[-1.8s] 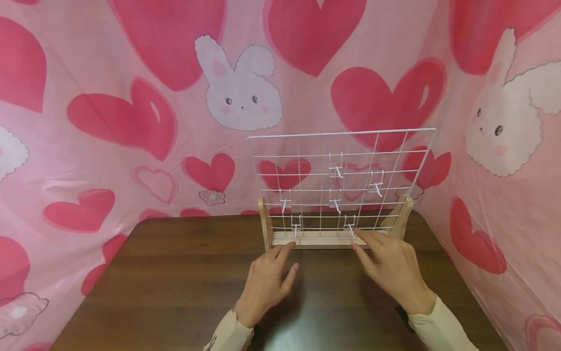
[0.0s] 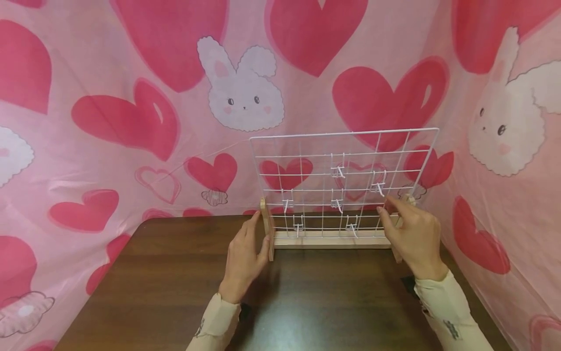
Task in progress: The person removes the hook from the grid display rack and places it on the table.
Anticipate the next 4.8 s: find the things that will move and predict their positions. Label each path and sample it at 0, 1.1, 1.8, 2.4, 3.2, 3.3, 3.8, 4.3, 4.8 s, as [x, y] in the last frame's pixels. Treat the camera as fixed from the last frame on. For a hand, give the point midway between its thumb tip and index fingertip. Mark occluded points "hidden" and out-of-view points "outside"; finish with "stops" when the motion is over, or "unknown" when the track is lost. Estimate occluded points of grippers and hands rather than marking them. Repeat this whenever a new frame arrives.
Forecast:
left hand: [263, 226] [257, 211] [259, 204] stops
right hand: [386, 205] [384, 192] [381, 189] [380, 189] [381, 190] [380, 191] [383, 190] [386, 186] [388, 189]

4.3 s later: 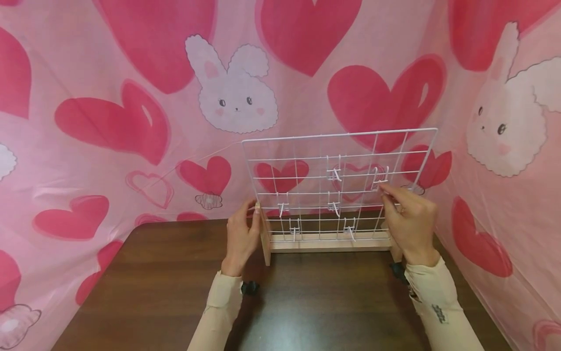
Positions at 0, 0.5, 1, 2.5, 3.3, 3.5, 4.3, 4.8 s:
white wire hook: [380, 181] [383, 183] [383, 188] [380, 207] [379, 218] [379, 219] [377, 225] [376, 229]
right hand: [384, 188] [386, 191] [386, 197] [386, 216] [382, 224] [381, 225] [380, 233] [380, 240]

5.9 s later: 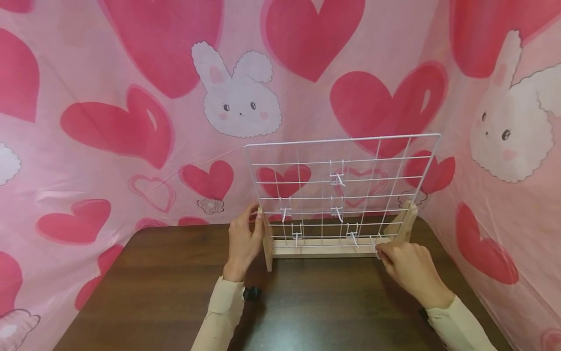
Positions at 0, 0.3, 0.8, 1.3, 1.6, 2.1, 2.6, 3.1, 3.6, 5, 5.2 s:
white wire hook: [378, 247] [378, 251] [377, 254] [376, 259] [375, 260] [375, 263] [374, 266] stops
right hand: [382, 256] [384, 260] [386, 265] [385, 267] [384, 268] [383, 271] [383, 275] [381, 277] [379, 279] [377, 284] [378, 284]

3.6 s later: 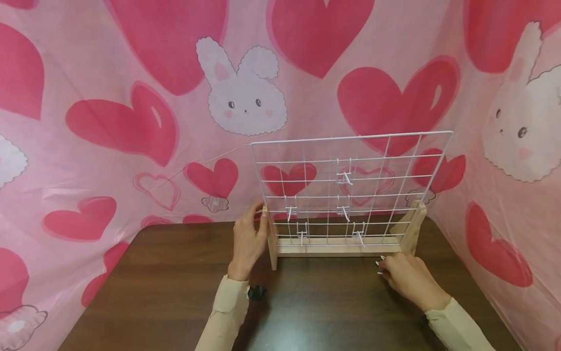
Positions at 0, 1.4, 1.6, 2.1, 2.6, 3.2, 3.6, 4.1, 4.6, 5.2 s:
right hand: [385, 279] [384, 285] [385, 285] [385, 286] [385, 285] [381, 285] [377, 281] [369, 270] [365, 261] [360, 239]

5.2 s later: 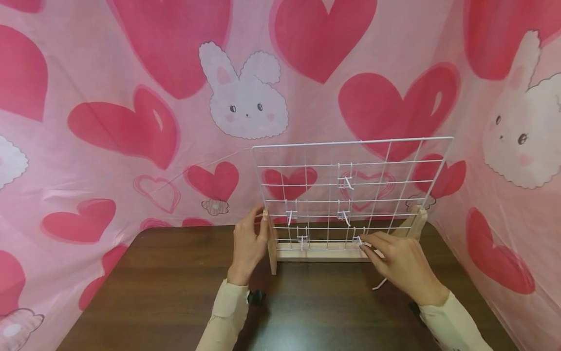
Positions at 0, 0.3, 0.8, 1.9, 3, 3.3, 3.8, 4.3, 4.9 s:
right hand: [361, 243] [360, 239] [360, 228] [358, 208] [353, 191] [349, 189] [347, 188] [347, 187] [348, 181]

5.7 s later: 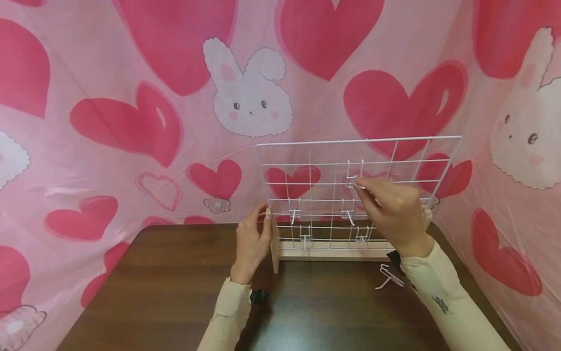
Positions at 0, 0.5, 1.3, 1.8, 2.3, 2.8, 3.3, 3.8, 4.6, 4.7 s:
white wire hook: [355, 176] [360, 184] [368, 195] [369, 201] [369, 208] [369, 214] [366, 221] [363, 230] [355, 239] [354, 241]
right hand: [358, 185] [363, 193] [371, 202] [371, 207] [373, 215] [372, 221] [368, 228] [365, 239] [356, 248] [355, 250]

